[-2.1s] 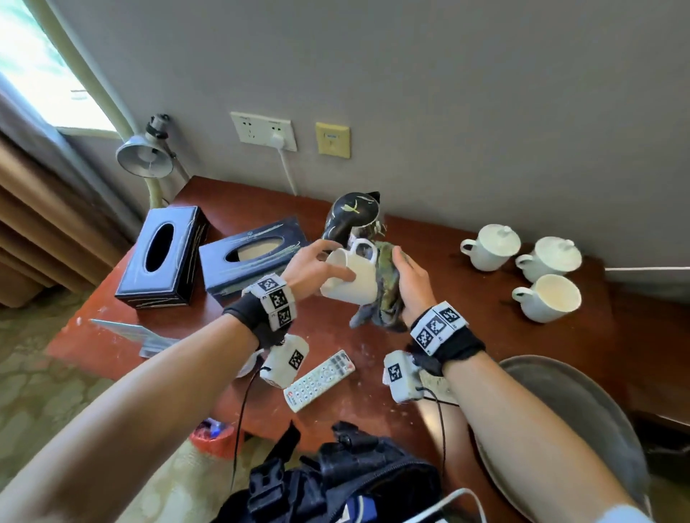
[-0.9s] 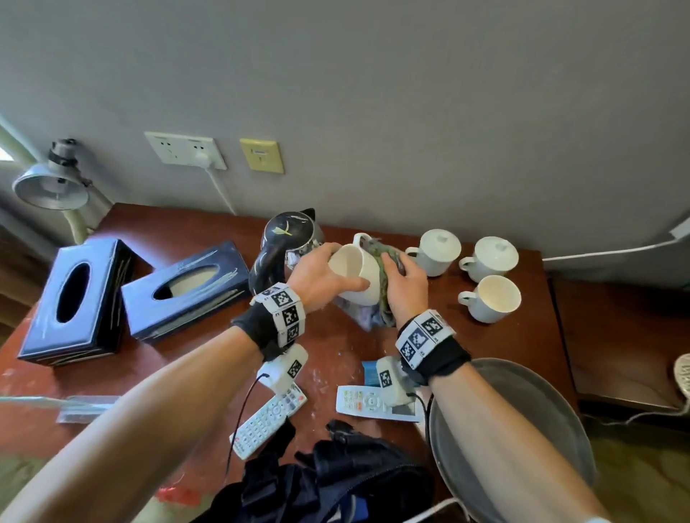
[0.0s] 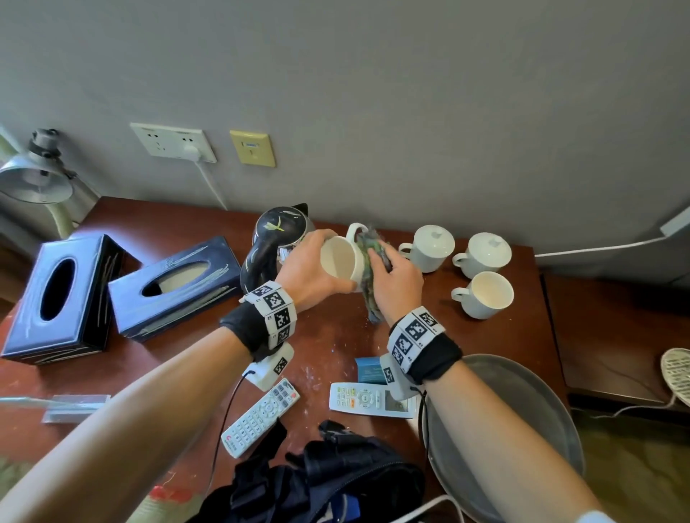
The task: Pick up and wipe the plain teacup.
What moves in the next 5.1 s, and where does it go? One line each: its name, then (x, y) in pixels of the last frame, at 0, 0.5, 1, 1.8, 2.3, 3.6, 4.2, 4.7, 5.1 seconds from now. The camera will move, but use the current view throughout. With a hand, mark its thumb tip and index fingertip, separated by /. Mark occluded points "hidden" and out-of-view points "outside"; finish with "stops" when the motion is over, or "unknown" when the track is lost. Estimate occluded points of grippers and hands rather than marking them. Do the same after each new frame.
tall white mug: (344, 260) (361, 260) (362, 261) (365, 268) (373, 277) (368, 278) (368, 278) (362, 268) (365, 270)
grey-green cleaning cloth: (372, 270) (395, 278) (387, 295) (390, 276) (384, 304) (390, 268) (389, 299) (385, 253) (389, 276)
left hand: (357, 283)/(335, 235) (363, 275)/(342, 231) (356, 287)/(349, 227) (367, 281)/(358, 232) (368, 297)/(359, 249) (366, 296)/(362, 250) (372, 297)/(361, 247) (375, 283)/(360, 239) (372, 290)/(361, 237)
right hand: (373, 250)/(371, 240) (400, 250)/(395, 241) (389, 254)/(380, 253) (390, 243)/(390, 228) (386, 253)/(377, 262) (388, 244)/(376, 235) (386, 250)/(370, 250) (385, 253)/(378, 229) (391, 241)/(376, 236)

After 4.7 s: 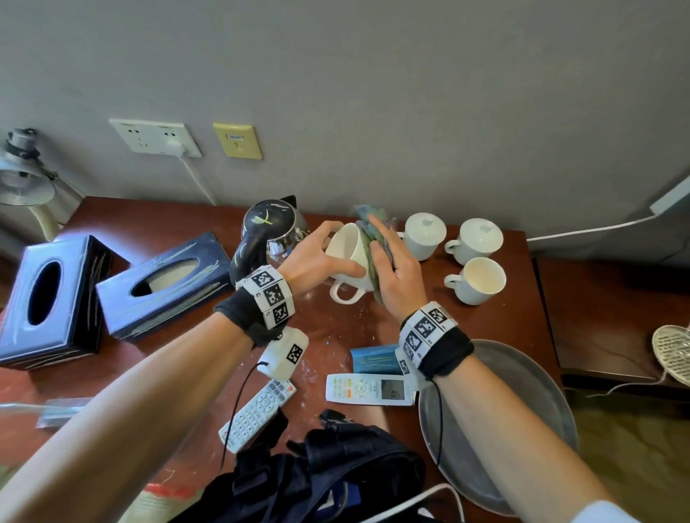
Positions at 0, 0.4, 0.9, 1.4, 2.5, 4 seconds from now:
grey-green cleaning cloth: (374, 243) (380, 265) (378, 285) (368, 236) (378, 248) (370, 261)
left hand: (365, 273)/(349, 229) (363, 280)/(350, 227) (359, 267)/(346, 247) (349, 244)/(356, 241) (350, 253)/(351, 258) (353, 246)/(335, 232)
right hand: (374, 243)/(366, 218) (380, 230)/(365, 225) (389, 241)/(370, 242) (367, 252)/(358, 226) (367, 242)/(369, 210) (381, 228)/(377, 217)

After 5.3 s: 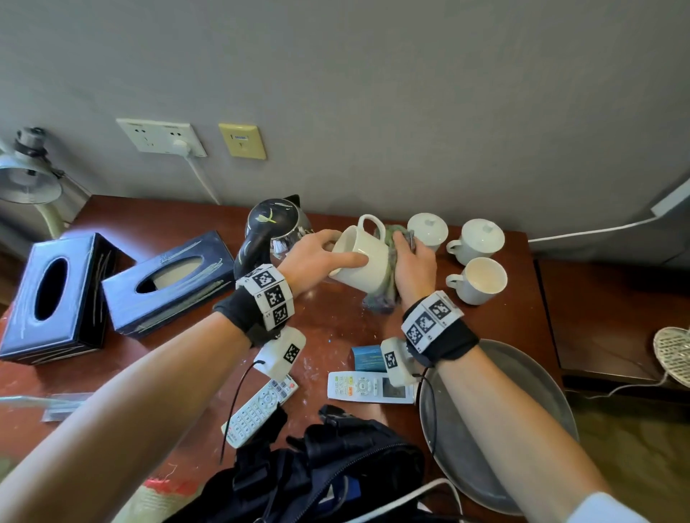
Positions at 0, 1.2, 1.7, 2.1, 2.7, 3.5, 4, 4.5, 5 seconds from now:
tall white mug: (361, 259) (370, 255) (351, 264) (370, 261) (357, 269) (357, 259) (366, 262) (347, 258) (363, 262)
grey-green cleaning cloth: (388, 275) (382, 284) (377, 221) (385, 289) (383, 266) (380, 277) (383, 292) (373, 245) (388, 289)
left hand: (367, 258)/(350, 237) (368, 277)/(357, 220) (362, 251)/(360, 237) (371, 265)/(366, 230) (368, 251)/(353, 268) (369, 263)/(348, 239) (366, 257)/(351, 253) (356, 242)/(351, 247) (362, 274)/(352, 239)
right hand: (398, 232)/(388, 239) (391, 232)/(382, 234) (370, 246)/(367, 222) (397, 238)/(385, 237) (383, 232)/(376, 230) (385, 235)/(375, 233) (384, 236)/(372, 243) (374, 242)/(374, 217) (379, 238)/(372, 246)

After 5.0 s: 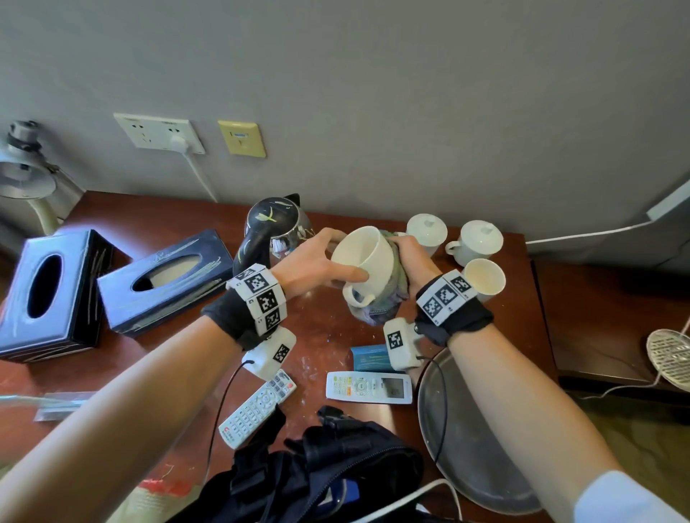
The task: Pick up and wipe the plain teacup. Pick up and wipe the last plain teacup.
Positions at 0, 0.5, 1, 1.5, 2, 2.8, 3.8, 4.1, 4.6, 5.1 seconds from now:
tall white mug: (364, 262) (349, 255) (360, 257) (358, 268) (356, 260) (377, 281) (413, 274) (418, 274) (419, 271) (425, 267)
grey-green cleaning cloth: (388, 289) (372, 245) (369, 293) (369, 300) (378, 266) (444, 289) (489, 310) (487, 309) (470, 300) (382, 282)
left hand: (364, 274)/(353, 239) (355, 248)/(349, 248) (371, 254)/(349, 225) (363, 278)/(361, 233) (360, 248)/(350, 246) (398, 282)/(375, 246) (440, 272)/(404, 243) (447, 273)/(410, 245) (431, 269)/(408, 243) (340, 281)/(326, 263)
right hand: (379, 239)/(372, 247) (371, 239)/(372, 212) (386, 236)/(367, 236) (379, 247)/(361, 252) (395, 242)/(399, 236) (459, 259)/(458, 256) (506, 279)/(501, 284) (503, 280)/(498, 285) (484, 270)/(478, 272) (382, 253)/(380, 250)

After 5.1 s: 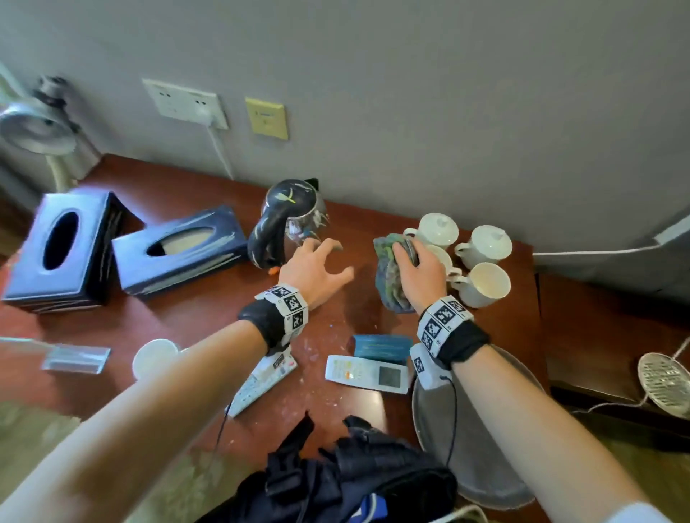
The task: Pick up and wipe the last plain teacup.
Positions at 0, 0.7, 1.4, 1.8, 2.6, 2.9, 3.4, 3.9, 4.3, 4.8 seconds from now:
grey-green cleaning cloth: (392, 273) (226, 319) (220, 347) (235, 323) (330, 270) (342, 259) (315, 251) (325, 273) (324, 269) (329, 254)
small white teacup: (155, 359) (155, 359) (167, 358) (194, 326) (311, 271) (325, 255) (301, 260) (303, 253) (307, 249) (305, 245)
left hand: (352, 267)/(339, 248) (149, 344)/(137, 318) (174, 382)/(168, 334) (200, 328)/(191, 297) (319, 272)/(317, 268) (339, 278)/(327, 237) (309, 258)/(314, 252) (302, 252)/(311, 254) (302, 255)/(313, 231) (316, 247)/(315, 244)
right hand: (396, 244)/(393, 241) (214, 291)/(224, 281) (216, 316)/(220, 317) (236, 290)/(239, 289) (329, 255)/(326, 235) (346, 239)/(342, 225) (318, 240)/(317, 224) (344, 222)/(332, 231) (337, 218)/(331, 221) (347, 213)/(341, 214)

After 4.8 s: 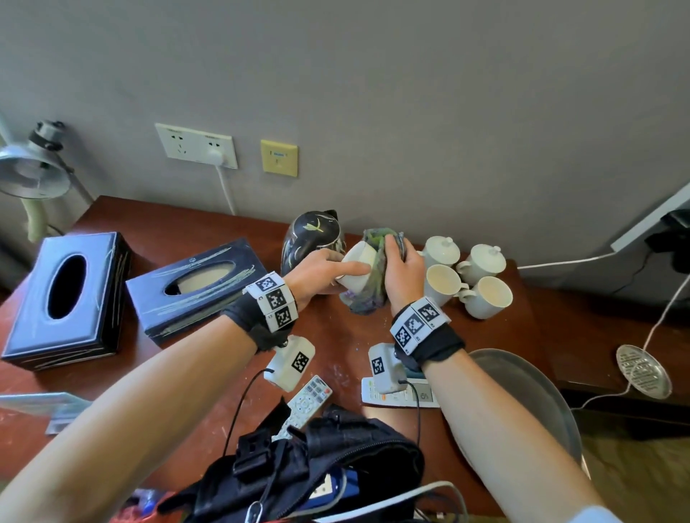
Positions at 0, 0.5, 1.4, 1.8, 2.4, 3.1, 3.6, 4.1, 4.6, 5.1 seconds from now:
grey-green cleaning cloth: (372, 275) (372, 260) (392, 263) (385, 308) (393, 272) (396, 302) (412, 268) (414, 289) (410, 287) (410, 296)
small white teacup: (357, 266) (355, 269) (369, 275) (388, 287) (379, 278) (388, 284) (393, 278) (401, 280) (394, 288) (395, 272)
left hand: (367, 268)/(362, 266) (368, 263)/(365, 271) (381, 275)/(378, 276) (391, 307)/(395, 274) (384, 280)/(384, 280) (382, 293)/(384, 266) (388, 270)/(389, 265) (402, 286)/(407, 280) (401, 300)/(400, 285) (402, 297)/(383, 255)
right hand: (388, 236)/(381, 237) (376, 255)/(372, 232) (392, 268)/(387, 243) (403, 256)/(385, 255) (401, 258)/(395, 237) (400, 250)/(396, 260) (414, 258)/(415, 236) (427, 251)/(421, 247) (415, 256)/(407, 243) (432, 253)/(416, 254)

